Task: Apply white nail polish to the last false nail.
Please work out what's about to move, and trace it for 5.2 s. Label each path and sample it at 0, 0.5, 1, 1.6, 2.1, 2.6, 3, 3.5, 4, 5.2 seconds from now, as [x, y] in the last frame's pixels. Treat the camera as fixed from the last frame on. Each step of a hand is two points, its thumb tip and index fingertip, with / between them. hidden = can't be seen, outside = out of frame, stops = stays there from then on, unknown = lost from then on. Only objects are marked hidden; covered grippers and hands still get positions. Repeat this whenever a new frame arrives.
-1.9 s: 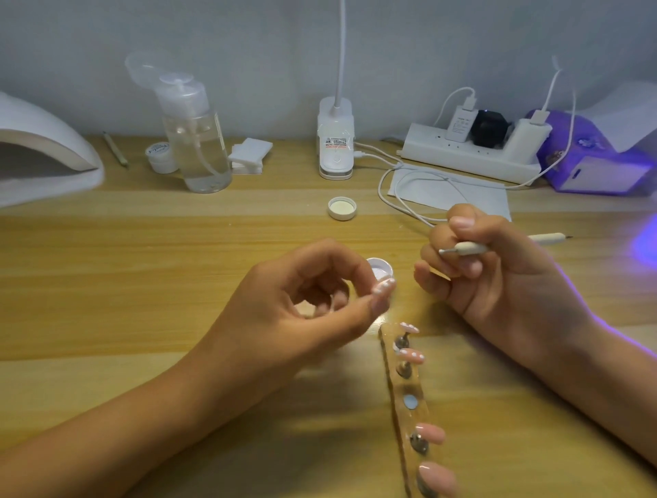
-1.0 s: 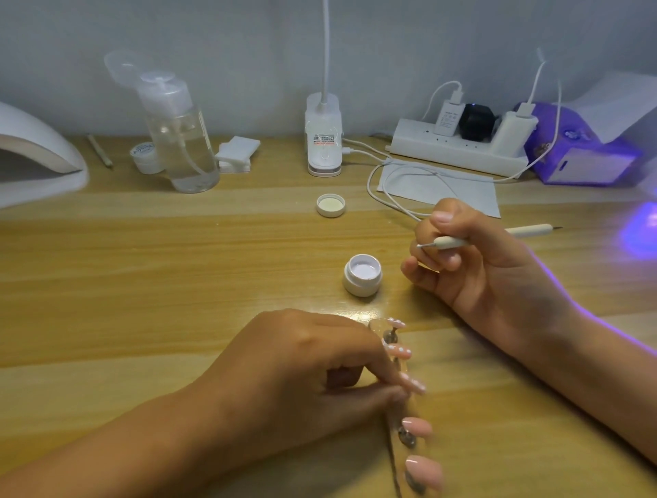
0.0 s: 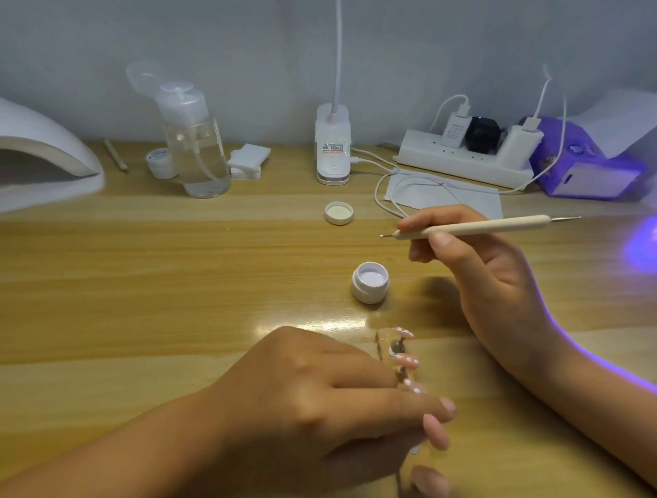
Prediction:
cream double-ended dotting tool: [476, 227] [441, 227] [426, 238] [513, 275] [512, 258] [503, 273] [504, 269] [507, 267] [493, 269] [484, 276]
pink false nail on metal holder: [435, 431] [333, 227] [342, 239] [368, 267] [389, 296] [389, 297] [389, 300] [385, 297] [389, 302] [389, 304]
left hand: outside [341, 250]/[343, 232] [341, 257]/[347, 245] [365, 287]/[371, 283] [384, 313]/[384, 313] [383, 312]/[384, 309] [387, 314]/[387, 309] [384, 314]/[386, 310] [381, 319]/[381, 321] [385, 320]/[384, 322]
right hand: [429, 233]/[400, 230] [402, 241]/[393, 241] [391, 253]/[384, 258] [445, 251]/[470, 252] [457, 218]/[467, 250] [426, 262]/[453, 275] [430, 267]/[453, 279] [427, 270]/[447, 259] [418, 264]/[454, 278] [405, 278]/[447, 282]

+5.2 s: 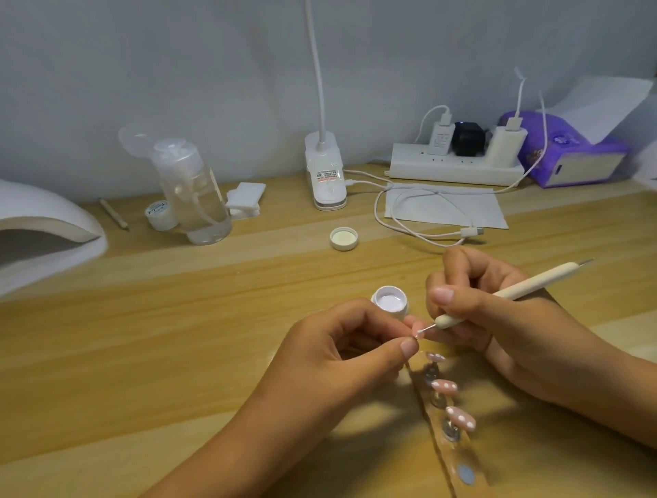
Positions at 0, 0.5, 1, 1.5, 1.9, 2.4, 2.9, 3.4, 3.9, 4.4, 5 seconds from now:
cream double-ended dotting tool: [508, 295] [508, 294] [508, 296] [507, 295] [507, 293] [517, 262] [444, 242] [441, 246] [516, 289] [516, 286] [510, 291]
pink false nail on metal holder: [417, 333] [417, 332] [417, 331] [417, 332] [416, 331] [415, 324] [357, 273] [365, 277] [412, 324] stops
left hand: [416, 349]/[415, 352] [419, 350]/[418, 351] [420, 349]/[420, 349] [418, 351]/[421, 350] [417, 351]/[418, 349] [418, 343]/[417, 339] [364, 292]/[369, 281] [368, 294]/[373, 291] [415, 339]/[416, 332] [417, 346]/[416, 339] [417, 348]/[414, 338]
right hand: [430, 306]/[471, 303] [437, 304]/[470, 306] [440, 303]/[470, 308] [435, 304]/[468, 307] [438, 304]/[467, 307] [454, 246]/[452, 255] [408, 272]/[397, 281] [405, 274]/[391, 280] [445, 294]/[485, 292] [444, 293]/[485, 290] [450, 292]/[480, 296]

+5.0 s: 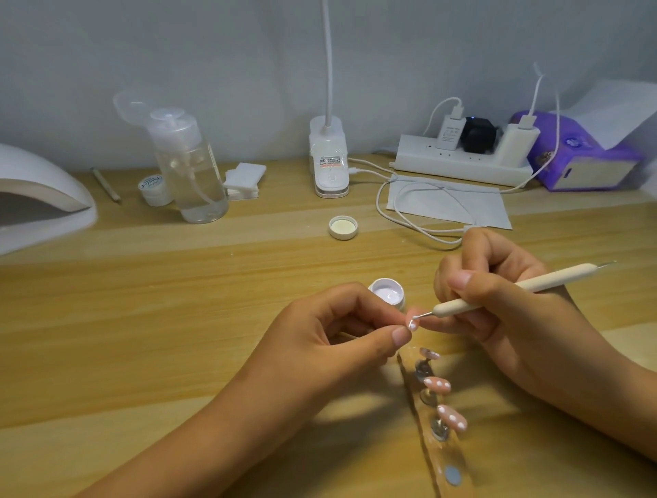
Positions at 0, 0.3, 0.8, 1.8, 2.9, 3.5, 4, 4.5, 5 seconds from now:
cream double-ended dotting tool: [515, 290] [515, 290] [517, 288] [519, 283] [446, 251] [527, 281] [524, 288] [521, 292] [534, 292]
pink false nail on metal holder: [412, 321] [412, 320] [413, 320] [414, 320] [367, 271] [407, 318] [410, 321] stops
left hand: [412, 342]/[410, 332] [413, 342]/[410, 332] [410, 341]/[410, 332] [418, 341]/[416, 332] [372, 289]/[381, 278] [408, 335]/[413, 326] [409, 339]/[413, 332] [411, 341]/[415, 331] [412, 341]/[420, 330]
right hand: [451, 287]/[483, 293] [451, 286]/[481, 294] [451, 284]/[482, 290] [456, 272]/[481, 282] [405, 286]/[390, 281] [450, 268]/[479, 282] [444, 284]/[474, 294] [436, 290]/[466, 296] [448, 283]/[470, 283]

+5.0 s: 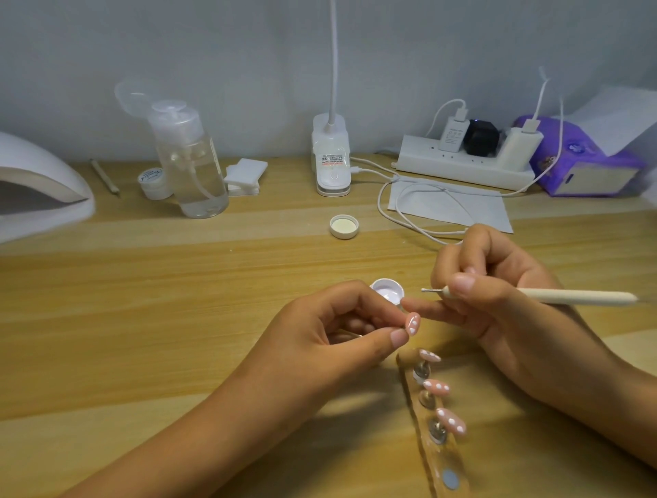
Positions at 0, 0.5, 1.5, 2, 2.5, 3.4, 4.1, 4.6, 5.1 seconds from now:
cream double-ended dotting tool: [538, 296] [523, 295] [521, 295] [522, 295] [522, 296] [522, 300] [524, 299] [531, 295] [538, 267]
pink false nail on metal holder: [413, 323] [413, 325] [413, 325] [413, 326] [414, 326] [416, 329] [415, 327] [410, 321] [417, 339]
left hand: [412, 343]/[421, 331] [412, 343]/[420, 333] [413, 343]/[418, 334] [413, 343]/[417, 336] [413, 345]/[417, 339] [413, 346]/[420, 338] [414, 347]/[418, 339] [407, 344]/[417, 332] [436, 355]/[426, 346]
right hand: [450, 284]/[472, 285] [441, 291]/[474, 299] [439, 291]/[471, 296] [445, 294]/[474, 299] [444, 295]/[474, 300] [442, 296]/[475, 303] [441, 296]/[476, 302] [451, 288]/[477, 296] [458, 240]/[485, 254]

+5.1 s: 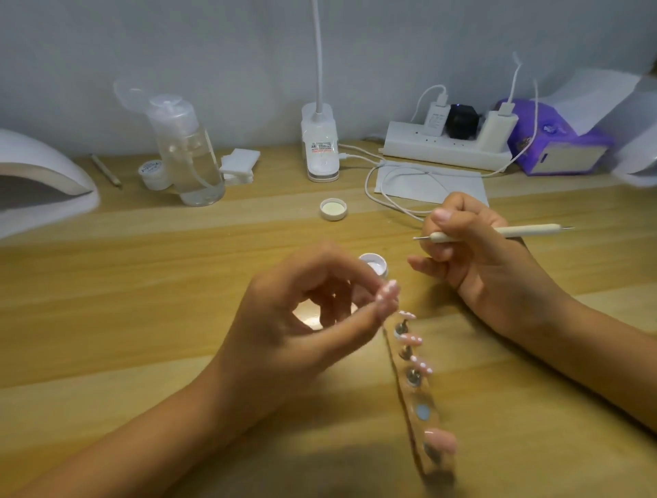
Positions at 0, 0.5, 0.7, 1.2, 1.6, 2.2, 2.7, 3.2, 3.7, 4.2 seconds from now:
cream double-ended dotting tool: [495, 233] [492, 235] [493, 237] [466, 229] [443, 217] [421, 229] [478, 217] [480, 254] [474, 258] [472, 259]
pink false nail on metal holder: [387, 293] [437, 410] [433, 406] [439, 407] stops
large pink false nail on metal holder: [439, 443] [439, 443] [439, 443] [444, 442] [445, 378] [353, 243] [373, 269] [384, 281] stops
left hand: [402, 304]/[394, 297] [436, 399]/[423, 402] [426, 409]/[411, 408] [437, 440]/[442, 429] [429, 377]/[441, 380] [356, 267]/[348, 264] [378, 287]/[379, 279] [385, 298]/[384, 294] stops
right hand: [429, 214]/[451, 224] [427, 219]/[444, 229] [425, 215]/[442, 231] [412, 225]/[406, 205] [398, 231]/[393, 237] [387, 245]/[382, 252] [427, 233]/[451, 234] [426, 250]/[455, 257] [417, 258]/[446, 263] [416, 258]/[444, 265]

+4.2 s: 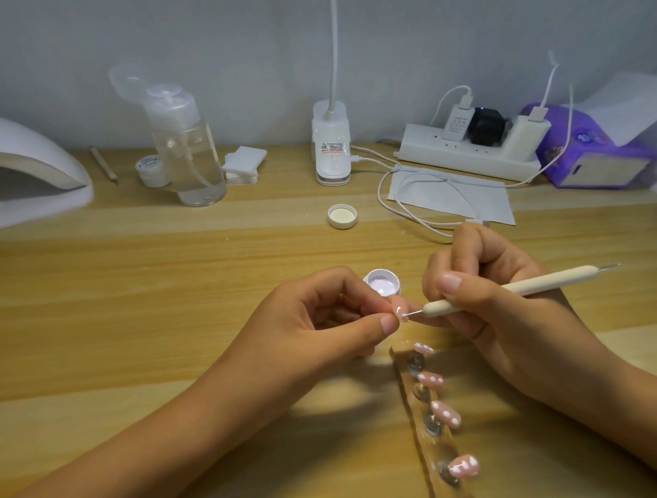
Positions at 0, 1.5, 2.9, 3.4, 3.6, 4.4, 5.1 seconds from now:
cream double-ended dotting tool: [510, 291] [512, 289] [462, 234] [464, 232] [498, 229] [515, 285] [511, 286]
large pink false nail on metal holder: [399, 309] [400, 310] [363, 265] [368, 269] [379, 282] [397, 305] [398, 309]
left hand: [398, 329]/[396, 326] [399, 331]/[404, 322] [367, 286]/[372, 274] [379, 294]/[379, 281] [380, 305]/[387, 294] [399, 327]/[400, 319] [401, 328]/[402, 324]
right hand: [440, 284]/[473, 295] [443, 284]/[472, 292] [410, 261]/[398, 257] [408, 261]/[398, 260] [429, 246]/[443, 237] [437, 275]/[471, 289] [435, 277]/[470, 290]

